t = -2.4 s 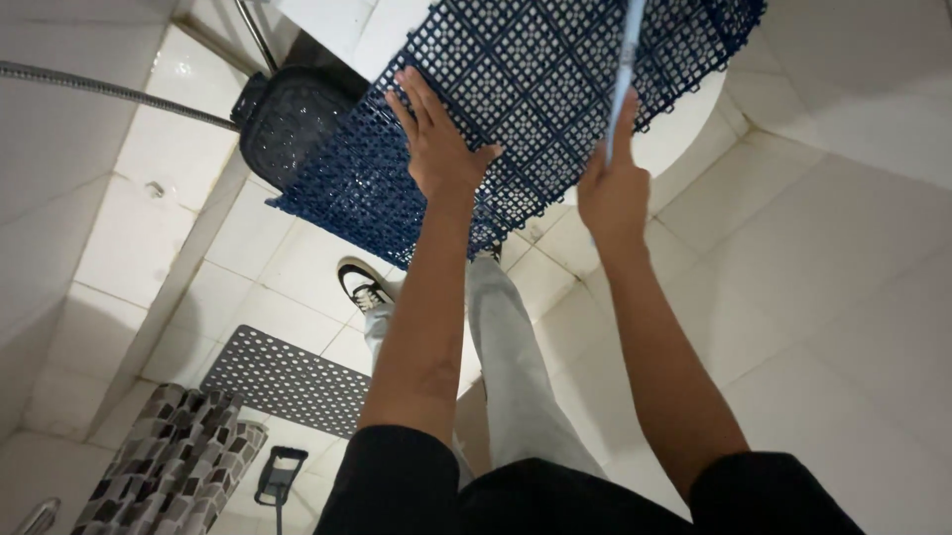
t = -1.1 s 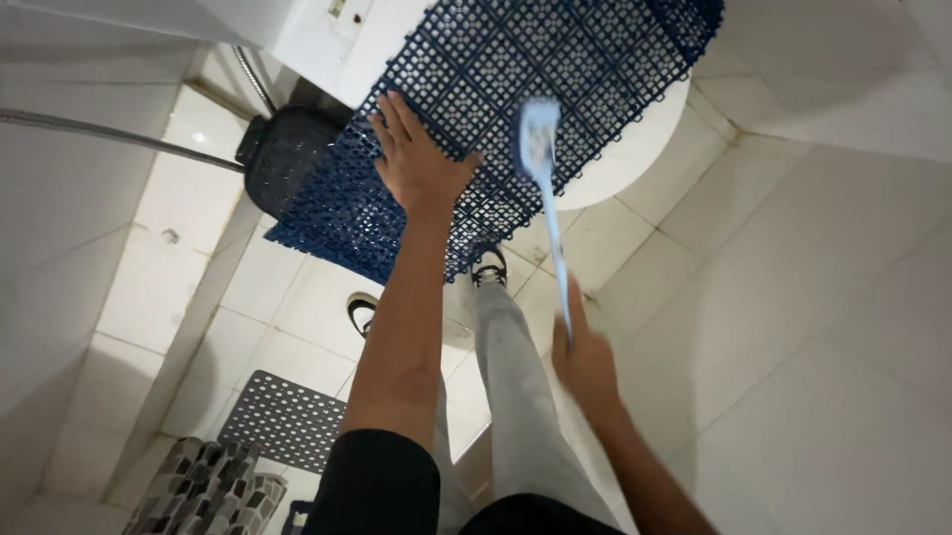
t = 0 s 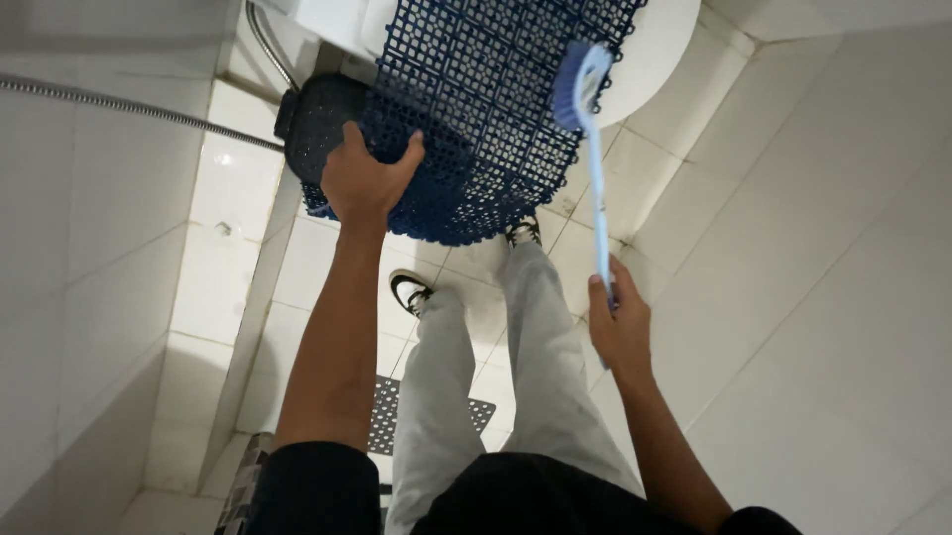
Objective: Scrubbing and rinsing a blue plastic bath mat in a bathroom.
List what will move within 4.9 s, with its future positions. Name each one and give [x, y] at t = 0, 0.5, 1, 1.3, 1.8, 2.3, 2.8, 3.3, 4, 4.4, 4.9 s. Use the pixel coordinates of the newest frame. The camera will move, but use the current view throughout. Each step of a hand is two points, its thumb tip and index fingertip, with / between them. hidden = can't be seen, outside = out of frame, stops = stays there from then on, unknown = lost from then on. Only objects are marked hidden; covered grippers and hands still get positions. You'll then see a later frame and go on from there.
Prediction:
blue plastic grid bath mat: [469, 126] [442, 173] [446, 182] [458, 178] [466, 176] [467, 171] [484, 162] [475, 164] [471, 167] [472, 171] [474, 178]
light blue long-handled scrub brush: [598, 178] [578, 221] [585, 119] [581, 98] [636, 61] [633, 92] [545, 101] [521, 81] [572, 49] [488, 221] [536, 160]
left hand: [417, 136]/[363, 136] [364, 216]/[331, 238] [371, 230]/[340, 215] [378, 229]/[344, 221] [392, 234]/[362, 228] [400, 233]/[367, 228] [410, 222]/[381, 215] stops
right hand: [597, 279]/[605, 257] [590, 297]/[600, 268] [617, 221]/[624, 179] [599, 217]/[614, 168] [628, 149]/[653, 98] [628, 190]/[645, 142] [572, 196]/[580, 139] [548, 163]/[549, 109] [567, 73]/[568, 42] [550, 315]/[548, 269] [578, 266]/[580, 218]

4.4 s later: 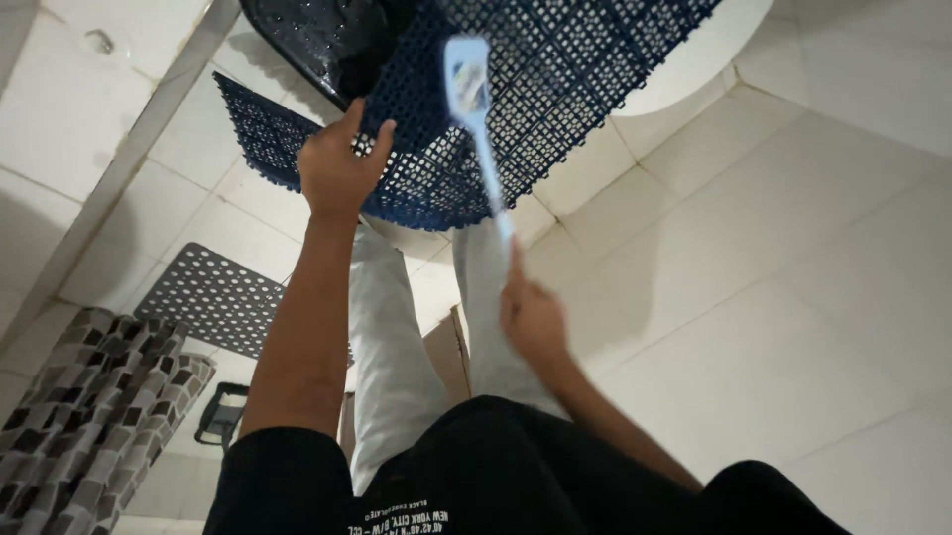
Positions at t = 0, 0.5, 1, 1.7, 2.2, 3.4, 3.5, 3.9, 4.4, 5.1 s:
blue plastic grid bath mat: [483, 97] [484, 106] [488, 106] [508, 82] [517, 56] [481, 103] [484, 105] [466, 116] [496, 92] [516, 78]
light blue long-handled scrub brush: [486, 160] [560, 117] [611, 97] [674, 36] [689, 6] [682, 99] [731, 78] [564, 195] [685, 39] [586, 38]
left hand: [390, 122]/[358, 99] [392, 124]/[362, 105] [393, 124]/[361, 104] [395, 125]/[364, 107] [393, 123]/[361, 101] [338, 172]/[307, 152] [341, 171]/[309, 152] [349, 166]/[318, 143] [363, 159]/[329, 134] [362, 159]/[331, 139]
right hand: [512, 279]/[529, 234] [554, 241]/[578, 197] [577, 216]/[614, 174] [618, 155]/[662, 109] [626, 153]/[665, 114] [632, 202]/[671, 170] [667, 160]/[713, 127] [529, 279]/[565, 249] [609, 132]/[658, 100] [555, 157]/[600, 108]

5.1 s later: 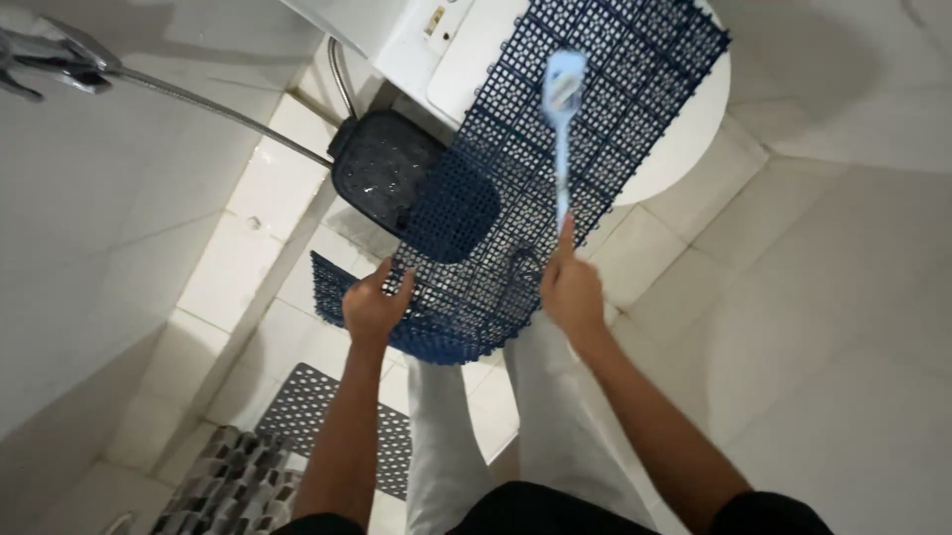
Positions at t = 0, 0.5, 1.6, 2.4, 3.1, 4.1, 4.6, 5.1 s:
blue plastic grid bath mat: [521, 193] [522, 189] [493, 216] [490, 216] [506, 196] [502, 161] stops
light blue long-handled scrub brush: [562, 156] [529, 108] [567, 129] [627, 138] [739, 322] [653, 251] [654, 249] [623, 236]
left hand: [410, 270]/[388, 259] [413, 271]/[390, 260] [416, 270]/[393, 258] [409, 273]/[386, 265] [417, 286]/[393, 268] [408, 172]/[387, 157] [405, 168]/[389, 152] [397, 174]/[373, 161]
right hand: [561, 245]/[586, 202] [535, 204]/[555, 156] [559, 179]/[580, 137] [622, 194]/[645, 152] [713, 391]/[717, 382] [670, 335]/[675, 318] [673, 338]/[678, 321] [645, 333]/[650, 311]

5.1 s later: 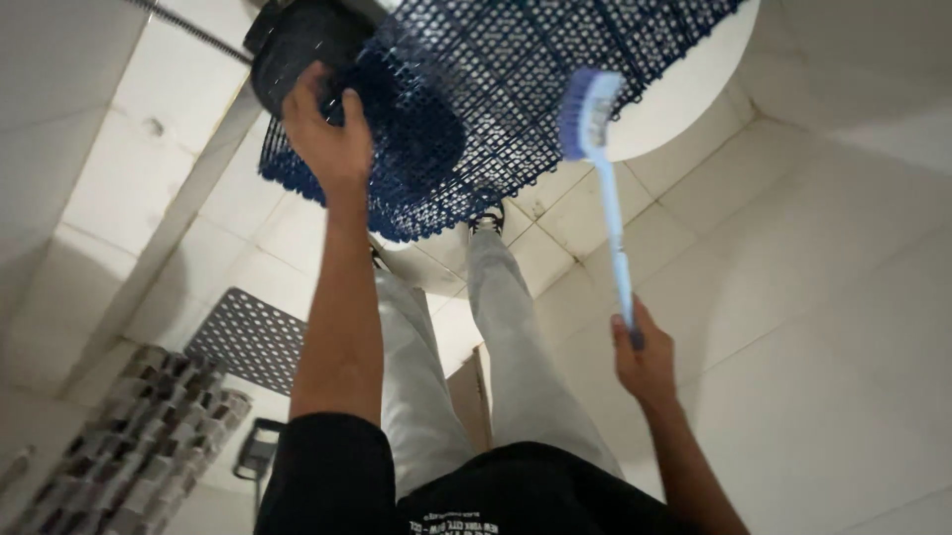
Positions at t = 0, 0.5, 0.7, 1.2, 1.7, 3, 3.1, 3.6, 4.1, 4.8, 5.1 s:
blue plastic grid bath mat: [483, 97] [510, 77] stops
light blue long-handled scrub brush: [611, 208] [252, 305] [208, 353] [272, 465] [337, 494] [160, 472] [138, 480] [134, 456] [56, 396] outside outside
chrome handheld bidet sprayer: hidden hidden hidden hidden hidden [236, 297] [282, 290] [395, 290] [274, 287] [360, 315] [363, 333]
left hand: [352, 95]/[319, 71] [335, 309]/[356, 291] [255, 362]/[278, 350] [282, 484]/[298, 482] [357, 523]/[368, 522] [197, 482]/[219, 481] [169, 497]/[196, 483] [146, 482]/[166, 469] [86, 431]/[110, 420] outside/[13, 338] outside
right hand: [617, 317]/[625, 294] [368, 362]/[353, 331] [250, 303]/[259, 268] [184, 29]/[206, 42] outside/[152, 21] [147, 299]/[195, 262] [204, 289]/[239, 257] [335, 270]/[338, 259] [213, 292]/[236, 275] [336, 284]/[330, 294] [335, 301]/[322, 310]

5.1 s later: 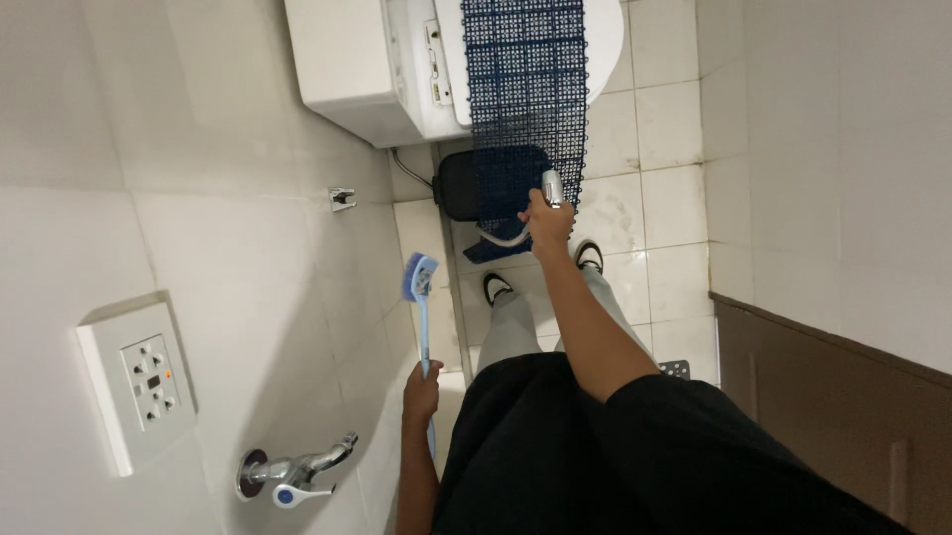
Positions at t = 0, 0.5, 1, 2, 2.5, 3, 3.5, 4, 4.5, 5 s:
chrome handheld bidet sprayer: [553, 193] [554, 190] [553, 188] [554, 183] [560, 209] [558, 209] [568, 207] [554, 196] [569, 215] [566, 216]
right hand: [531, 189]/[531, 200] [534, 188]/[532, 199] [534, 188]/[532, 198] [538, 178]/[536, 189] [541, 206]/[537, 215] [539, 209]/[536, 216] [547, 201]/[542, 211] [536, 195]/[534, 205] [551, 208]/[547, 216] [546, 212]/[542, 219]

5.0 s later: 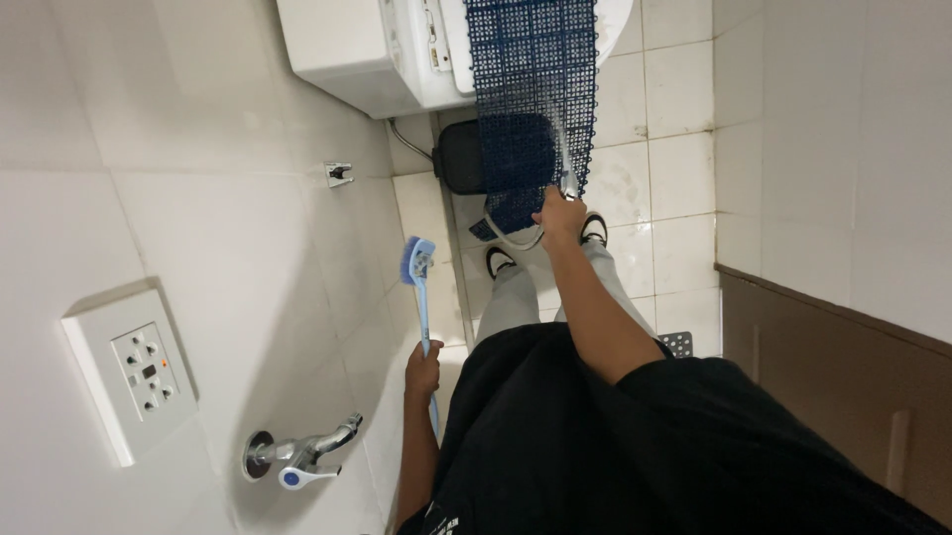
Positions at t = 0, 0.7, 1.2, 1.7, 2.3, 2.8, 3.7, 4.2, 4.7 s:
light blue long-handled scrub brush: [424, 322] [424, 321] [422, 323] [422, 319] [421, 320] [422, 319] [422, 324] [423, 345] [429, 359]
chrome handheld bidet sprayer: [570, 189] [575, 197] [565, 197] [568, 179] [564, 174] [572, 169] [549, 164] [445, 177] [382, 140]
left hand: [436, 343]/[443, 347] [436, 341]/[443, 347] [433, 343]/[441, 347] [434, 341]/[441, 345] [433, 340]/[439, 345] [434, 342]/[441, 345] [436, 345]/[443, 348] [440, 362]/[448, 363] [442, 373]/[453, 374]
right hand: [549, 185]/[545, 193] [558, 191]/[554, 200] [550, 199]/[548, 205] [543, 182]/[542, 188] [540, 173]/[542, 182] [547, 165]/[546, 176] [532, 167]/[535, 176] [432, 190]/[439, 181] [370, 161]/[372, 151]

